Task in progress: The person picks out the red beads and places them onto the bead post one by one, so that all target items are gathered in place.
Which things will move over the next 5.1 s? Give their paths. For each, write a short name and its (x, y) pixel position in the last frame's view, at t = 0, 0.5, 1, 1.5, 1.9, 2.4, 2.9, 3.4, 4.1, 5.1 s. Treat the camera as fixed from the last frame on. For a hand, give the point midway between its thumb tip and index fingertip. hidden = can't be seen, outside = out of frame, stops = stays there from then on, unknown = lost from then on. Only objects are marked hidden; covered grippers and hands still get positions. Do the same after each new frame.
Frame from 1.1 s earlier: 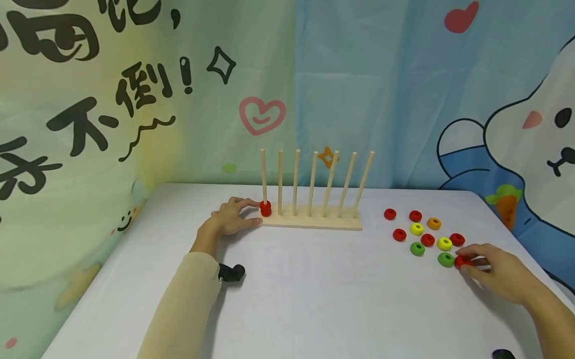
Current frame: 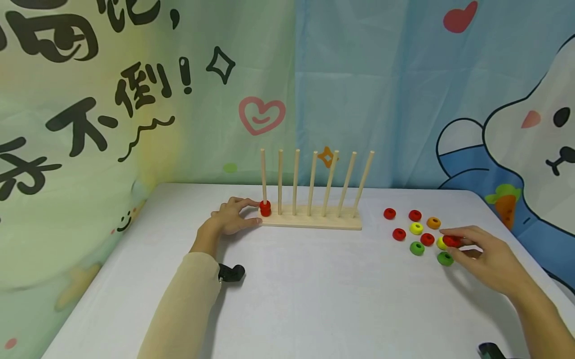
red wooden bead: (452, 240) (435, 233) (422, 228) (409, 224) (394, 219) (374, 212) (363, 215) (354, 210) (334, 207) (306, 202)
right hand: (446, 240) (430, 232) (418, 228) (406, 225) (392, 221) (373, 214) (363, 216) (355, 212) (335, 210) (310, 204)

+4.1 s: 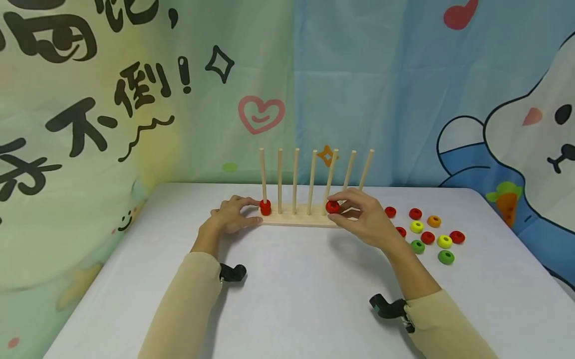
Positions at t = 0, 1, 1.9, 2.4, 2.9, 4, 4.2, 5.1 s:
red wooden bead: (333, 206) (308, 201) (287, 185) (277, 179) (272, 167) (261, 146) (263, 146) (265, 199)
right hand: (335, 209) (310, 203) (289, 188) (279, 181) (274, 168) (263, 147) (265, 146) (273, 156)

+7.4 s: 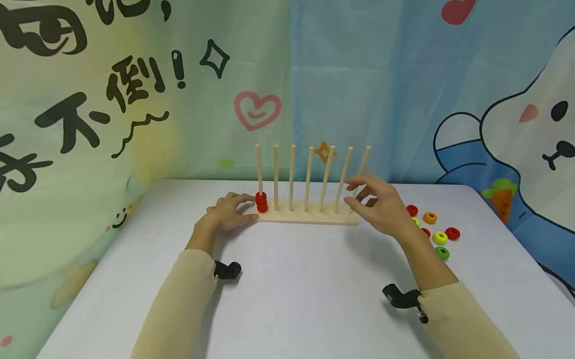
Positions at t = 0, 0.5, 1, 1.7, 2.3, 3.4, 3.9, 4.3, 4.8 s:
red wooden bead: (394, 229) (394, 229) (394, 229) (394, 229) (394, 229) (392, 223) (388, 217) (384, 215) (378, 210)
right hand: (351, 193) (367, 198) (379, 206) (391, 215) (396, 223) (391, 222) (385, 217) (383, 216) (374, 211)

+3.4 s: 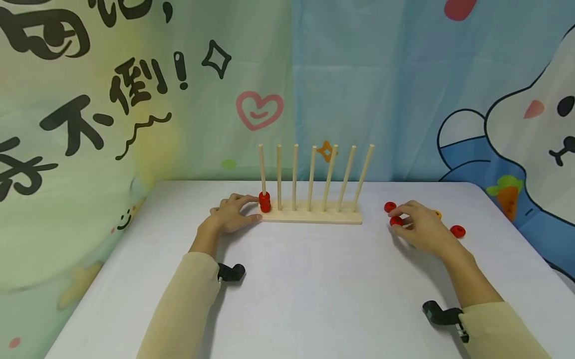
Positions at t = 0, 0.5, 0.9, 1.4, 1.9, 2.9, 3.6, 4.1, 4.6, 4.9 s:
red wooden bead: (396, 221) (392, 216) (388, 214) (382, 209) (372, 205) (348, 197) (333, 183) (324, 178) (306, 172) (298, 170)
right hand: (395, 221) (389, 216) (387, 215) (378, 210) (368, 203) (346, 199) (332, 187) (322, 182) (308, 176) (300, 173)

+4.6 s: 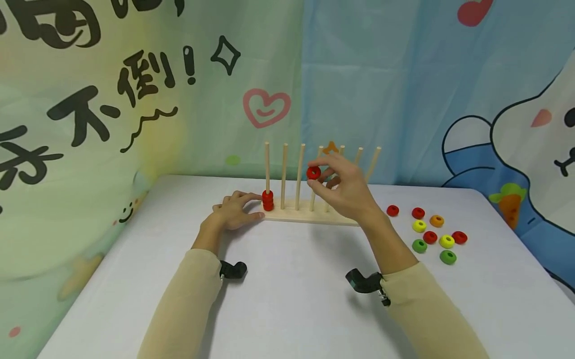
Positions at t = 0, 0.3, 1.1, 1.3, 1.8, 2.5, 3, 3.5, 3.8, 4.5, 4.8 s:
red wooden bead: (314, 173) (305, 170) (272, 154) (268, 150) (268, 146) (267, 142) (267, 189) stops
right hand: (315, 176) (307, 173) (276, 157) (272, 154) (270, 148) (268, 144) (274, 146) (276, 165) (287, 182) (316, 200) (332, 202)

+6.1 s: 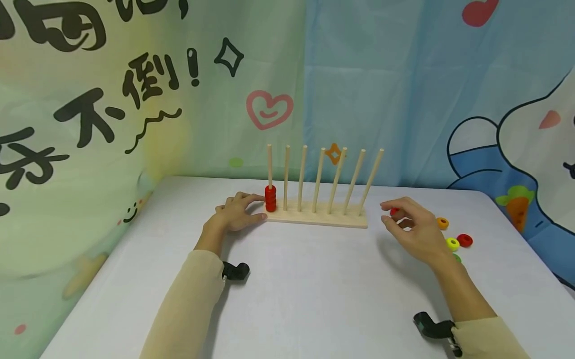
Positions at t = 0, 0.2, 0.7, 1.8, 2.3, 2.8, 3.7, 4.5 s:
red wooden bead: (434, 239) (434, 239) (434, 239) (434, 239) (434, 239) (434, 239) (441, 230) (441, 222)
right hand: (387, 213) (397, 215) (413, 216) (437, 229) (435, 232) (431, 232) (437, 229) (435, 223)

